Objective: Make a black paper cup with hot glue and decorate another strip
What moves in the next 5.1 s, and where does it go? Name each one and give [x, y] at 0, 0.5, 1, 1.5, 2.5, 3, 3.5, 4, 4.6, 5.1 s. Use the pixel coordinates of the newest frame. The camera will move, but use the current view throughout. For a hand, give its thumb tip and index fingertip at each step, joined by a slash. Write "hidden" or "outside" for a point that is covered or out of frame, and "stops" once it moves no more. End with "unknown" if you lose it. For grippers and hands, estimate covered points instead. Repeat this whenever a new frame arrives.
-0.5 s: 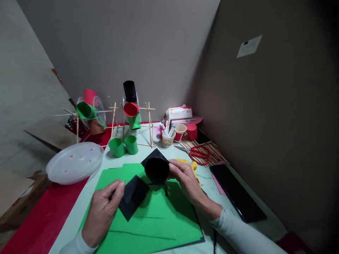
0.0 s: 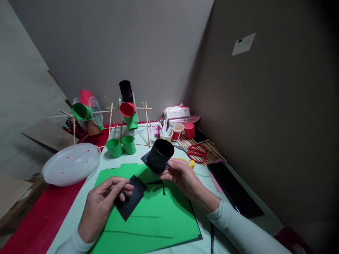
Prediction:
black paper cup with square base: [159, 156] [157, 157] [152, 161] [150, 162] [148, 167] [147, 166] [148, 168] [147, 170] [148, 176] [147, 166]
left hand: [128, 182]/[128, 183] [124, 180]/[126, 188] [118, 176]/[113, 196] [108, 167]/[108, 169] outside unknown
right hand: [167, 161]/[165, 166] [167, 164]/[163, 166] [167, 168]/[159, 162] [164, 166]/[157, 164] [160, 166]/[155, 165] [160, 165]/[154, 165] [162, 172]/[156, 166] [162, 170]/[156, 165] [164, 167]/[157, 162] [161, 168]/[157, 153]

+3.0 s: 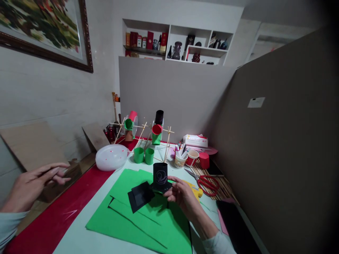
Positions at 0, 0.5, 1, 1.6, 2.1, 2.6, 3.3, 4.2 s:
right hand: [170, 179]/[166, 178] [171, 183]/[167, 178] [171, 182]/[167, 178] [174, 179]/[169, 175] [172, 178]/[171, 167] [169, 181]/[170, 167] [177, 179]/[170, 167] [169, 183]/[170, 167]

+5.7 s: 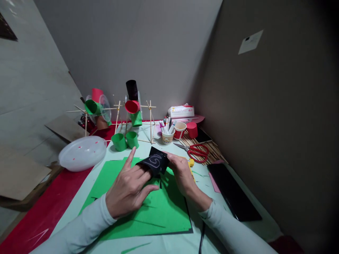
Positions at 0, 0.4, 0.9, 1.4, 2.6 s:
black paper cup with square base: [154, 162] [158, 156] [160, 157] [153, 168] [162, 156]
left hand: [158, 184]/[154, 179] [133, 172]/[147, 162] [128, 165]/[136, 163] [136, 167]/[132, 181] [113, 172]/[114, 171]
right hand: [167, 154]/[158, 155] [172, 149]/[167, 149] [173, 149]/[167, 150] [168, 157]/[161, 154] [173, 150]/[167, 151]

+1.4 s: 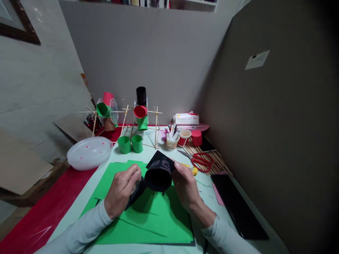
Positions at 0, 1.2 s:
black paper cup with square base: [159, 174] [166, 162]
left hand: [142, 171]/[138, 184] [121, 174]/[122, 173]
right hand: [175, 163]/[167, 160] [178, 157]/[172, 157]

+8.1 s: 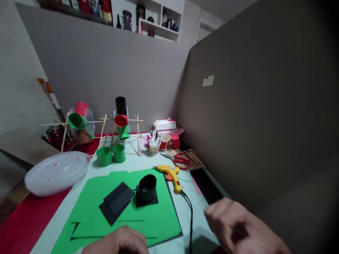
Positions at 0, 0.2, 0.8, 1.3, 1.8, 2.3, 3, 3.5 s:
black paper cup with square base: [147, 189] [147, 189] [149, 174] [146, 157] [147, 159] [146, 158] [138, 163] [143, 168]
right hand: outside/[233, 251] outside [178, 160]/[176, 164] [162, 149]/[155, 159] [161, 154]/[155, 158] [161, 158]/[156, 161] [158, 169]/[150, 167] [158, 165]/[152, 162]

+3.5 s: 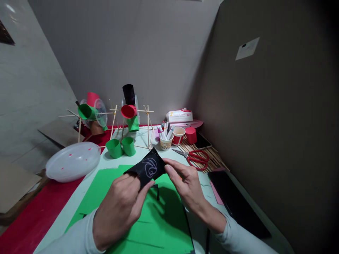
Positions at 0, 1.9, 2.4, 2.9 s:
black paper cup with square base: [147, 169] hidden [149, 172] [156, 172]
red-handled scissors: [194, 158] [189, 150] [174, 169] [178, 168]
right hand: [166, 166]/[159, 161] [183, 154]/[186, 144] [158, 172]/[169, 158] [163, 167]/[172, 158]

